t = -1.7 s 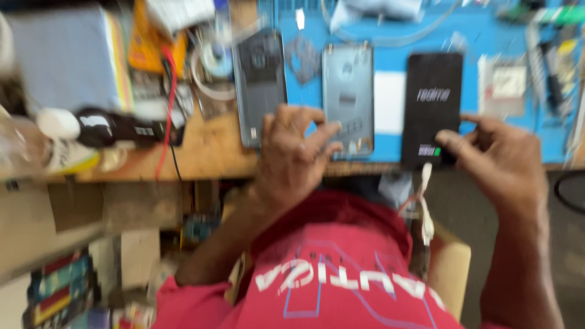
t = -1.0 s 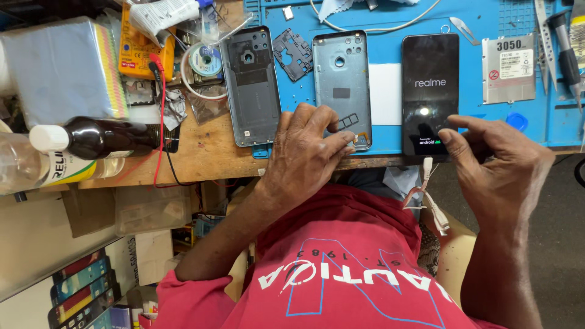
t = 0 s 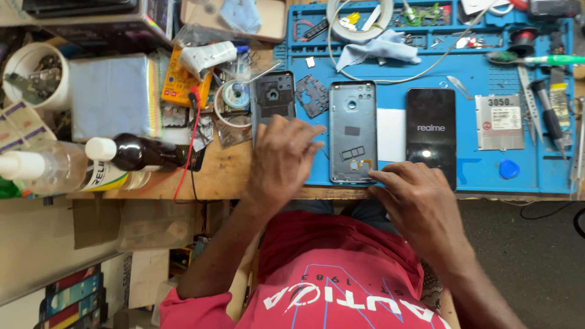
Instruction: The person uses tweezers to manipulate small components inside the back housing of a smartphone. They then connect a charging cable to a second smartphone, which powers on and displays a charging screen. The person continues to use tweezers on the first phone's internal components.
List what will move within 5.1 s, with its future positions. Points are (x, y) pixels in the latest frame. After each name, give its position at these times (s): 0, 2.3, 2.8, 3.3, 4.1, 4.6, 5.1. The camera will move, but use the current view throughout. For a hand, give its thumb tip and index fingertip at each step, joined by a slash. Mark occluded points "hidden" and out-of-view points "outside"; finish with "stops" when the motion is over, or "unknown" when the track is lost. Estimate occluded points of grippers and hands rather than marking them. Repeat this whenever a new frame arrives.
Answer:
dark grey phone back housing: (273, 114) (273, 114) (273, 114) (273, 114) (253, 161) (248, 144) (249, 140)
left hand: (321, 146)/(323, 128) (265, 139)/(251, 115) (260, 142)/(245, 119) (269, 145)/(255, 120) (259, 183)/(264, 148) (269, 178)/(262, 135) (275, 168)/(268, 140)

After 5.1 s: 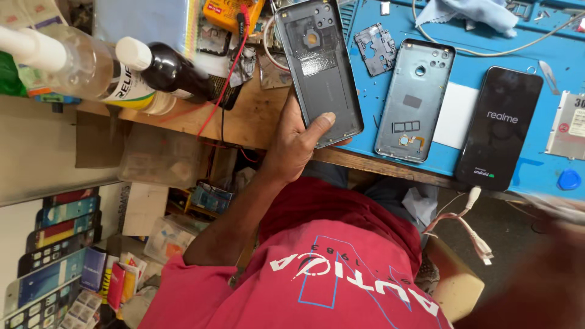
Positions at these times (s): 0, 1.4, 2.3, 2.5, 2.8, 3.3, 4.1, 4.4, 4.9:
dark grey phone back housing: (320, 73) (326, 81) (327, 78) (327, 78) (327, 76) (328, 72) (330, 71) (333, 70) (336, 70)
long metal tweezers: hidden (415, 179) (415, 174) (418, 170) (421, 165) (429, 153) (435, 151) (436, 152) (439, 141)
left hand: (330, 115)/(327, 83) (330, 120)/(321, 81) (332, 118)/(322, 79) (332, 118)/(322, 77) (331, 117)/(321, 76) (331, 114)/(322, 74) (332, 114)/(321, 71) (334, 112)/(324, 67) (334, 112)/(323, 65)
right hand: (525, 199)/(556, 190) (373, 152)/(379, 145) (374, 148)/(380, 141) (375, 147)/(382, 137) (376, 145)/(383, 135) (382, 138)/(385, 128) (390, 138)/(392, 130) (385, 138)/(390, 128) (389, 134)/(392, 126)

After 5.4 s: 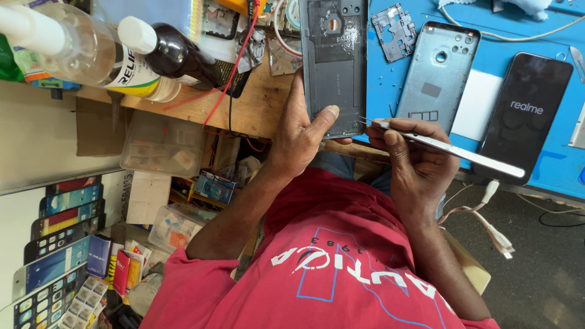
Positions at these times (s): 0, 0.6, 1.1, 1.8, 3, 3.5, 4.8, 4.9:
long metal tweezers: (441, 146) (437, 143) (442, 145) (438, 156) (424, 162) (412, 164) (409, 168) (409, 167)
right hand: (391, 133)/(395, 124) (386, 134)/(389, 125) (392, 136)/(395, 128) (383, 142)/(388, 135) (372, 146)/(380, 137) (364, 148)/(371, 139) (368, 140)/(376, 134) (368, 139)/(376, 134)

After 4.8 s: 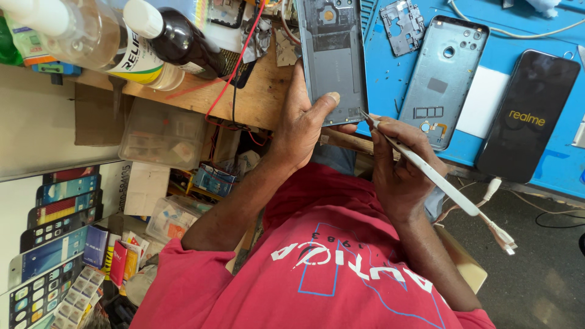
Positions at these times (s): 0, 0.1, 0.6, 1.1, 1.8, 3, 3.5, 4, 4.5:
dark grey phone back housing: (333, 53) (333, 53) (333, 53) (340, 54) (342, 50) (344, 57) (345, 58) (347, 56) (341, 57)
long metal tweezers: (419, 163) (419, 162) (418, 160) (447, 131) (452, 132) (449, 134) (447, 128) (448, 127) (454, 145)
right hand: (377, 133)/(387, 127) (377, 132)/(386, 127) (377, 128)/(386, 124) (394, 119)/(398, 113) (396, 118)/(399, 111) (398, 123)/(399, 117) (397, 120)/(397, 116) (397, 120)/(397, 115) (404, 129)/(406, 121)

